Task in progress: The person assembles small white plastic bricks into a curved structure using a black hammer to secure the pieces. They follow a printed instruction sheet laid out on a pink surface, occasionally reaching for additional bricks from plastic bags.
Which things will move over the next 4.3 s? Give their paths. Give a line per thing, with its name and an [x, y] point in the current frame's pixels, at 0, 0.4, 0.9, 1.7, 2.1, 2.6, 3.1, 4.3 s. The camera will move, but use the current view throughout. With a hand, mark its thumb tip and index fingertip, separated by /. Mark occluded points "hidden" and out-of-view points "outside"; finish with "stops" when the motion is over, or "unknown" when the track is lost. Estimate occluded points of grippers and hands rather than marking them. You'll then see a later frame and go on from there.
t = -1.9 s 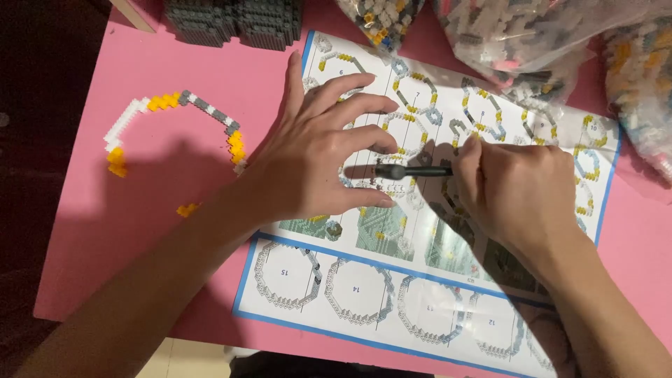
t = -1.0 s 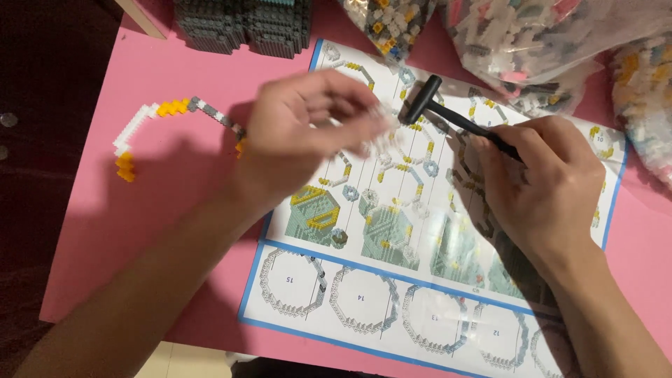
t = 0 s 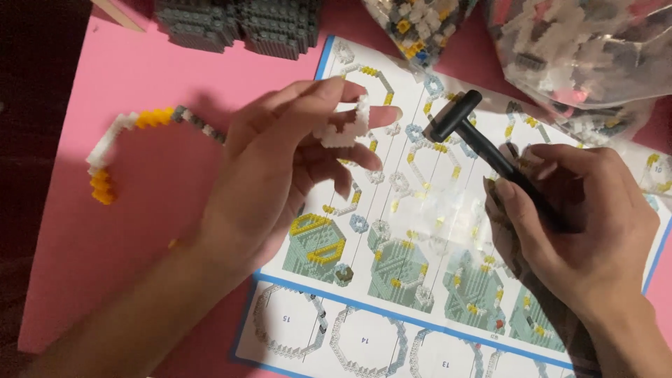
black hammer: [489, 153] [488, 151] [486, 149] [481, 143] stops
curved white brick assembly: [345, 127] [344, 119] [339, 116] [342, 112] [342, 112] [342, 112] [342, 113] [344, 119]
left hand: [335, 101]/[361, 101] [321, 88]/[338, 109] [322, 94]/[351, 103] [319, 94]/[348, 90] [318, 94]/[346, 90] [319, 93]/[347, 91] [321, 89]/[349, 89] [319, 89]/[355, 99]
right hand: [510, 181]/[540, 156] [504, 184]/[534, 154] [503, 183]/[532, 156] [502, 190]/[529, 155] [502, 188]/[528, 156] [502, 186]/[526, 157] [500, 185]/[525, 155] [498, 187]/[525, 161]

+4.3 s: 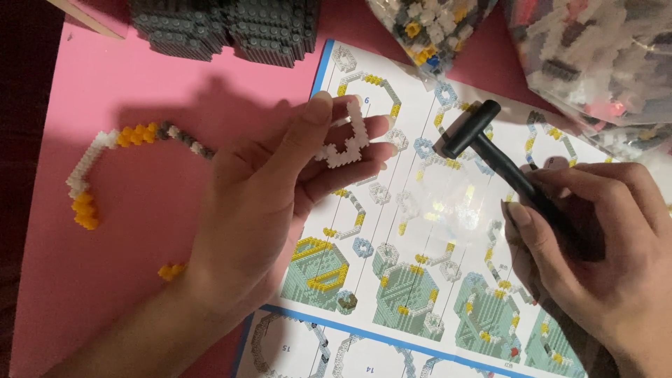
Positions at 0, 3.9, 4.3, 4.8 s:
black hammer: [503, 166] [542, 195] stops
left hand: [317, 107]/[358, 113] [345, 141]/[347, 123] [359, 190]/[368, 157] [405, 182]/[401, 156]

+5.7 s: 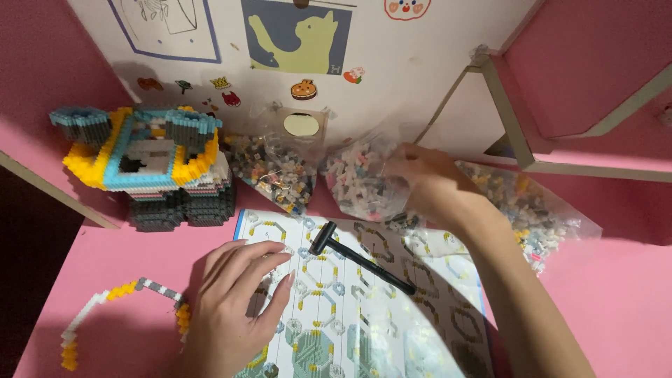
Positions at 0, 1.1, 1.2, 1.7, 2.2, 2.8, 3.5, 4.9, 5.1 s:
small white brick: hidden hidden hidden hidden hidden hidden hidden [280, 259] [252, 238]
left hand: [290, 277]/[288, 258] [303, 295]/[299, 266] [304, 297]/[301, 268] [308, 298]/[308, 274] [322, 315]/[322, 298] [324, 315]/[327, 299] [362, 348]/[343, 340] [294, 276]/[290, 254] [263, 246]/[265, 237]
right hand: [431, 201]/[378, 176] [511, 287]/[498, 273] [547, 266]/[540, 261] [525, 260]/[532, 248] [512, 258]/[525, 254] [523, 281]/[528, 283] [352, 291]/[347, 279] [351, 290]/[351, 278] [345, 292]/[347, 283]

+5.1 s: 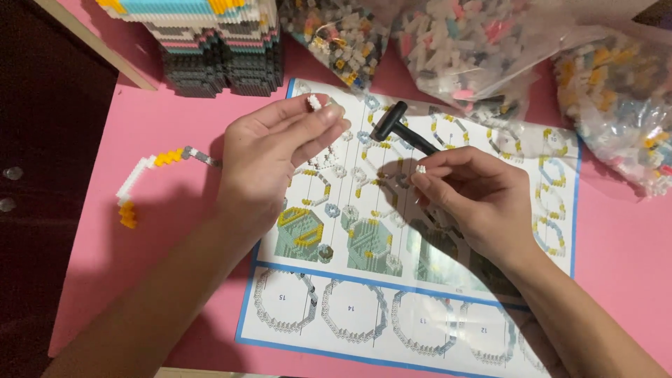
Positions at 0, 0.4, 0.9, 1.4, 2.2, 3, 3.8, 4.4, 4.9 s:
small white brick: [314, 103] [319, 107] hidden hidden hidden hidden [366, 138] [398, 181] [396, 183]
small white brick: [420, 169] [416, 171] [395, 207] [372, 223] [374, 225] [362, 206] [375, 198] [414, 171] [405, 183]
left hand: [328, 113]/[328, 105] [309, 98]/[324, 97] [332, 117]/[339, 113] [332, 113]/[340, 112] [313, 99]/[319, 95] [308, 90]/[322, 89] [372, 152]/[377, 137] [399, 197]/[401, 179] [398, 199]/[400, 182]
right hand: [420, 180]/[423, 171] [418, 182]/[421, 175] [396, 213]/[401, 206] [373, 225]/[379, 219] [377, 228]/[385, 223] [348, 200]/[352, 194] [374, 200]/[383, 193] [422, 176]/[413, 172] [416, 188]/[410, 185]

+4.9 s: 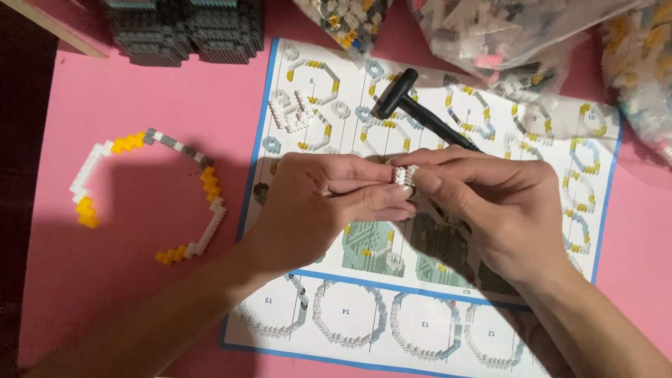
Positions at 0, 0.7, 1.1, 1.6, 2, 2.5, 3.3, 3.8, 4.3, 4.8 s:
small white brick: [400, 175] [401, 177] [401, 175] [399, 174] [401, 176] [402, 178] [400, 178] [401, 181] [395, 165] [393, 146]
small white brick: [412, 174] [412, 181] [410, 179] [411, 176] [410, 178] [410, 179] [409, 179] [407, 181] [404, 166] [402, 148]
left hand: [402, 198]/[405, 172] [400, 197]/[405, 171] [396, 197]/[404, 162] [397, 196]/[403, 161] [399, 197]/[404, 160] [401, 198]/[406, 166] [399, 199]/[404, 174] [403, 201]/[408, 178] [396, 185]/[400, 160] [390, 173]/[396, 150]
right hand: [425, 181]/[417, 177] [428, 183]/[420, 181] [425, 179]/[416, 173] [426, 177]/[415, 171] [424, 179]/[416, 172] [423, 180]/[415, 171] [421, 181]/[409, 179] [415, 182]/[405, 181] [478, 142]/[456, 163] [452, 213]/[459, 195]

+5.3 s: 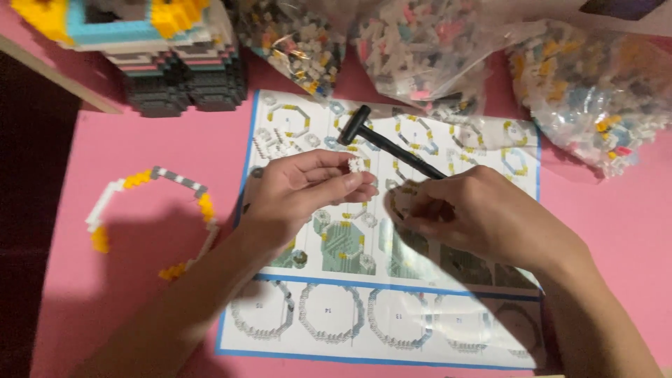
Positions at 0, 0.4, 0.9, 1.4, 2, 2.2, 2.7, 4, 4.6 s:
small white brick: [354, 165] [359, 173] [363, 181] [365, 188] [367, 195] stops
small white brick: [361, 166] [363, 176] [361, 188] [361, 195] [364, 202] stops
small white brick: hidden [396, 206] [387, 187] [379, 195] [377, 200] stops
left hand: [356, 179]/[359, 159] [353, 173]/[366, 172] [357, 181]/[368, 176] [358, 190]/[369, 183] [361, 195]/[369, 190] stops
right hand: [409, 228]/[416, 217] [393, 216]/[387, 219] [387, 200]/[388, 188] [387, 202]/[381, 192] [385, 207]/[380, 197] stops

